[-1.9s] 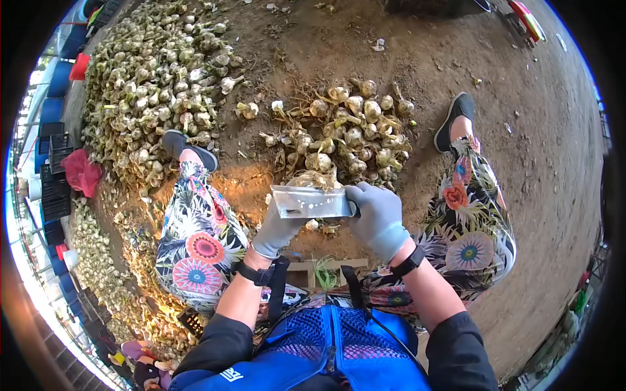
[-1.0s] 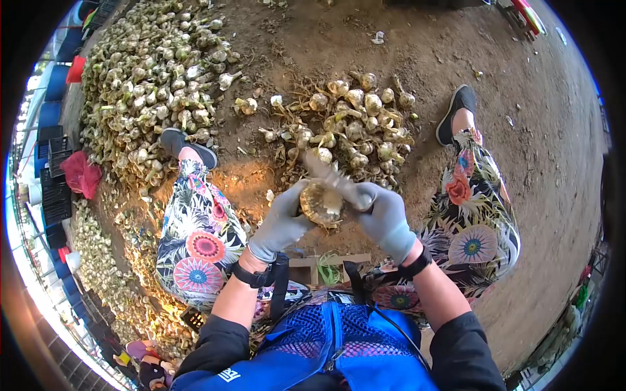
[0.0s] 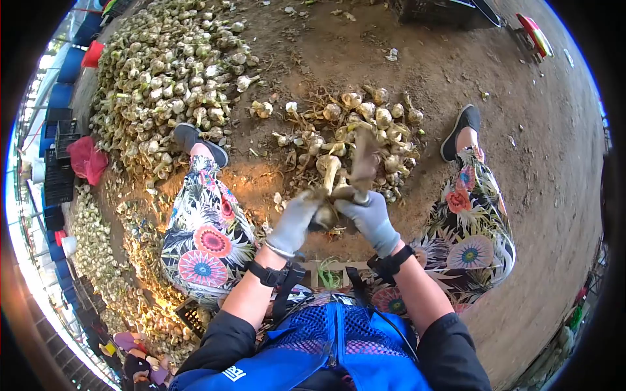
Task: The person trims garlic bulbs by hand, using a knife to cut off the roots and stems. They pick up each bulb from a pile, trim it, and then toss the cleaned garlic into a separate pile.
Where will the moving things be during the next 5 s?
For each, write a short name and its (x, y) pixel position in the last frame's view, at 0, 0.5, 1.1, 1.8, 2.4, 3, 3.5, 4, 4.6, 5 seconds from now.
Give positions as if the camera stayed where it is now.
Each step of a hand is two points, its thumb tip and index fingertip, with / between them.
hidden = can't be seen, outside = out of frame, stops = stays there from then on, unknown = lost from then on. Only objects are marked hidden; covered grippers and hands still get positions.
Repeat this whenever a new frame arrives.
cleaver knife: (364, 161) (388, 162) (398, 151) (404, 140) (382, 148) (317, 210) (334, 190) (335, 191) (412, 157) (391, 151)
garlic bulb: (325, 207) (172, 103) hidden hidden hidden hidden hidden hidden hidden hidden
garlic bulb: (314, 142) (314, 142) (314, 141) (323, 145) (341, 183) (329, 191) (328, 211) (320, 210) hidden hidden
left hand: (322, 206)/(328, 200) (205, 130)/(216, 132) (308, 136)/(309, 132) (326, 157)/(317, 137) (329, 204)/(332, 165) (334, 212)/(320, 182) (335, 232)/(334, 204) (320, 232)/(329, 230) (336, 201)/(347, 181) (357, 206)/(355, 176)
right hand: (339, 203)/(335, 195) (371, 193)/(371, 192) (372, 172)/(370, 170) (375, 166)/(374, 163) (358, 185)/(359, 172) (357, 218)/(353, 203) (360, 214)/(359, 207) (356, 215)/(356, 206) (386, 184)/(387, 181) (367, 185)/(362, 178)

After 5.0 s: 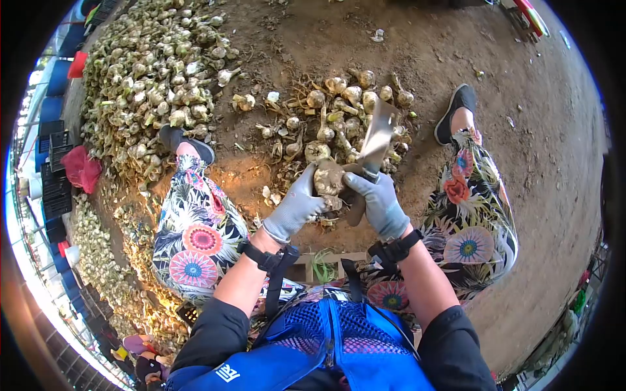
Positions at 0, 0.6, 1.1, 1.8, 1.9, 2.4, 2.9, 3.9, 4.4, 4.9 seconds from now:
cleaver knife: (377, 137) (311, 189) (354, 156) (394, 144) (399, 140) (380, 132) (312, 194) (401, 140) (400, 138) (316, 199)
garlic bulb: (329, 180) (321, 177) (315, 184) (185, 82) hidden hidden hidden hidden hidden hidden
garlic bulb: (326, 134) (326, 134) (326, 134) (326, 134) (326, 134) (337, 174) (322, 176) hidden hidden hidden
garlic bulb: (354, 157) (354, 157) (354, 157) (354, 157) (354, 157) (354, 157) (354, 157) (354, 157) (353, 160) (326, 180)
left hand: (340, 199)/(338, 167) (330, 203)/(326, 187) (328, 207)/(312, 171) (271, 117)/(265, 98) (317, 138)/(318, 118) (337, 189)/(335, 158) (324, 207)/(312, 174) (268, 125)/(265, 104) (359, 176)/(355, 154) (327, 206)/(317, 163)
right hand: (351, 175)/(346, 168) (348, 207)/(347, 199) (369, 188)/(370, 180) (372, 176)/(372, 172) (374, 171)/(376, 165) (349, 168)/(350, 160) (352, 207)/(351, 197) (377, 172)/(377, 168) (372, 164)/(373, 157) (357, 208)/(353, 197)

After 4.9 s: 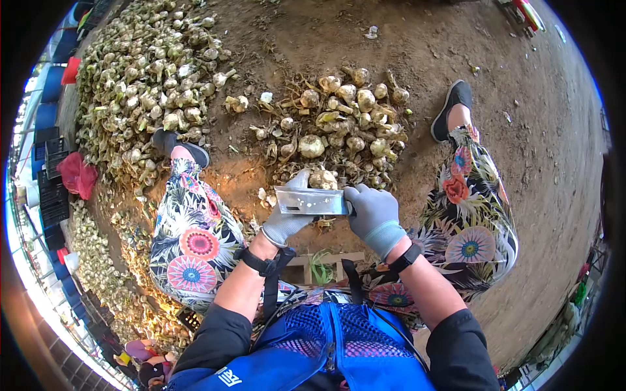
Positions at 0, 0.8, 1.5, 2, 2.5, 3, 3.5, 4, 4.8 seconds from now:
cleaver knife: (312, 201) (369, 184) (398, 136) (309, 186) (311, 196) (332, 177) (314, 181) (377, 142) (383, 128)
garlic bulb: (322, 182) (277, 171) hidden hidden hidden hidden hidden hidden hidden
garlic bulb with green stem: (335, 124) (335, 124) (312, 120) (318, 166) (313, 176) (317, 203) (313, 194) (182, 60) hidden
garlic bulb: (309, 99) (309, 99) (309, 99) (309, 99) (309, 99) (309, 99) (309, 99) (309, 99) (329, 167)
left hand: (323, 209)/(312, 165) (290, 189)/(295, 180) (316, 130)/(313, 109) (321, 191)/(312, 156) (318, 202)/(313, 174) (311, 216)/(325, 192) (320, 221)/(327, 206) (267, 92)/(255, 78) (341, 185)/(337, 158)
right hand: (354, 210)/(349, 198) (367, 191)/(367, 187) (373, 165)/(374, 161) (346, 202)/(342, 187) (345, 203)/(342, 191) (349, 202)/(347, 193) (344, 195)/(341, 189) (360, 177)/(362, 173) (350, 167)/(346, 159)

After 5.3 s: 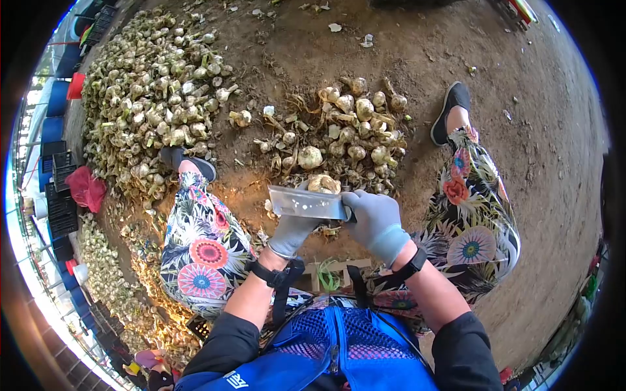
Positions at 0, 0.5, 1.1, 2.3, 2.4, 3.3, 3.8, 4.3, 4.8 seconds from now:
cleaver knife: (309, 203) (322, 204) (315, 188) (403, 139) (393, 133) (324, 195) (347, 184) (398, 144) (393, 132)
garlic bulb: (323, 186) (319, 193) (307, 204) hidden hidden hidden hidden hidden hidden
garlic bulb: hidden hidden hidden (348, 153) (348, 171) (323, 187) (282, 185) hidden hidden
garlic bulb: hidden hidden hidden hidden (345, 132) (345, 132) (345, 132) (345, 132) (350, 167)
left hand: (328, 209)/(325, 192) (323, 214)/(321, 197) (327, 224)/(320, 219) (337, 162)/(342, 151) (338, 182)/(339, 168) (329, 208)/(323, 185) (296, 200)/(302, 201) (353, 140)/(336, 129) (349, 190)/(343, 153)
right hand: (349, 215)/(345, 200) (348, 213)/(345, 205) (339, 210)/(340, 203) (371, 167)/(372, 160) (362, 168)/(361, 159) (355, 205)/(350, 195) (368, 208)/(368, 203) (377, 173)/(379, 167) (361, 169)/(362, 156)

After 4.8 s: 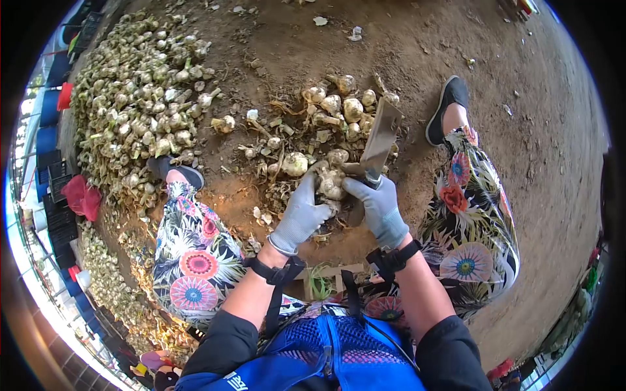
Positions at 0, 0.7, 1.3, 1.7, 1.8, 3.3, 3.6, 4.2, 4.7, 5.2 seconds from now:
cleaver knife: (380, 140) (311, 210) (356, 201) (364, 165) (376, 161) (314, 206) (313, 186) (395, 145) (397, 137) (306, 203)
garlic bulb: (332, 183) (309, 199) (294, 236) (167, 156) (150, 133) hidden hidden hidden hidden hidden
garlic bulb: (337, 156) (337, 156) (337, 156) (337, 156) (337, 156) (305, 204) (296, 213) hidden hidden hidden
garlic bulb: hidden hidden hidden hidden hidden hidden hidden hidden (344, 167) (317, 189)
left hand: (332, 206)/(325, 165) (315, 226)/(313, 202) (316, 244)/(312, 210) (201, 159)/(187, 142) (186, 147)/(164, 130) (312, 231)/(304, 192) (305, 230)/(314, 216) (290, 109)/(299, 127) (338, 183)/(333, 168) (320, 216)/(313, 192)
right hand: (345, 182)/(347, 167) (343, 219)/(338, 210) (346, 213)/(344, 207) (357, 204)/(357, 203) (359, 197)/(358, 195) (345, 217)/(342, 211) (334, 217)/(336, 204) (368, 181)/(369, 175) (360, 167)/(363, 158) (345, 218)/(342, 204)

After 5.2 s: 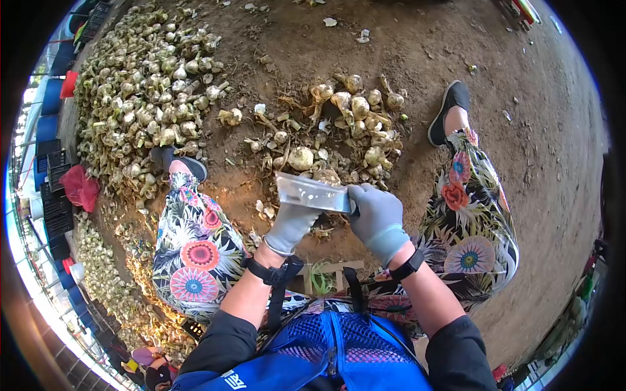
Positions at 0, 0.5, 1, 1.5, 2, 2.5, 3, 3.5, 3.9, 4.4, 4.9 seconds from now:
cleaver knife: (315, 194) (332, 185) (328, 182) (378, 143) (390, 126) (377, 141) (359, 188) (379, 147) (372, 148) (312, 201) (295, 219)
garlic bulb: (326, 180) (313, 195) (279, 194) hidden hidden hidden hidden hidden hidden hidden hidden
large garlic bulb: (322, 92) (322, 92) (322, 92) (322, 91) (337, 170) (321, 190) (318, 189) (339, 212) (319, 200) (309, 211) (303, 194)
left hand: (328, 206)/(322, 183) (321, 218)/(317, 193) (295, 216)/(305, 211) (317, 100)/(302, 96) (331, 184)/(334, 161) (324, 207)/(320, 180) (323, 211)/(322, 180) (331, 230)/(331, 197) (327, 221)/(323, 188) (322, 231)/(319, 201) (308, 221)/(300, 186)
right hand: (352, 209)/(350, 195) (356, 209)/(352, 196) (355, 210)/(356, 204) (362, 178)/(363, 173) (354, 160)/(353, 149) (340, 180)/(338, 175) (344, 202)/(346, 179) (347, 182)/(348, 176) (337, 190)/(337, 180) (351, 212)/(349, 200) (338, 229)/(334, 213)

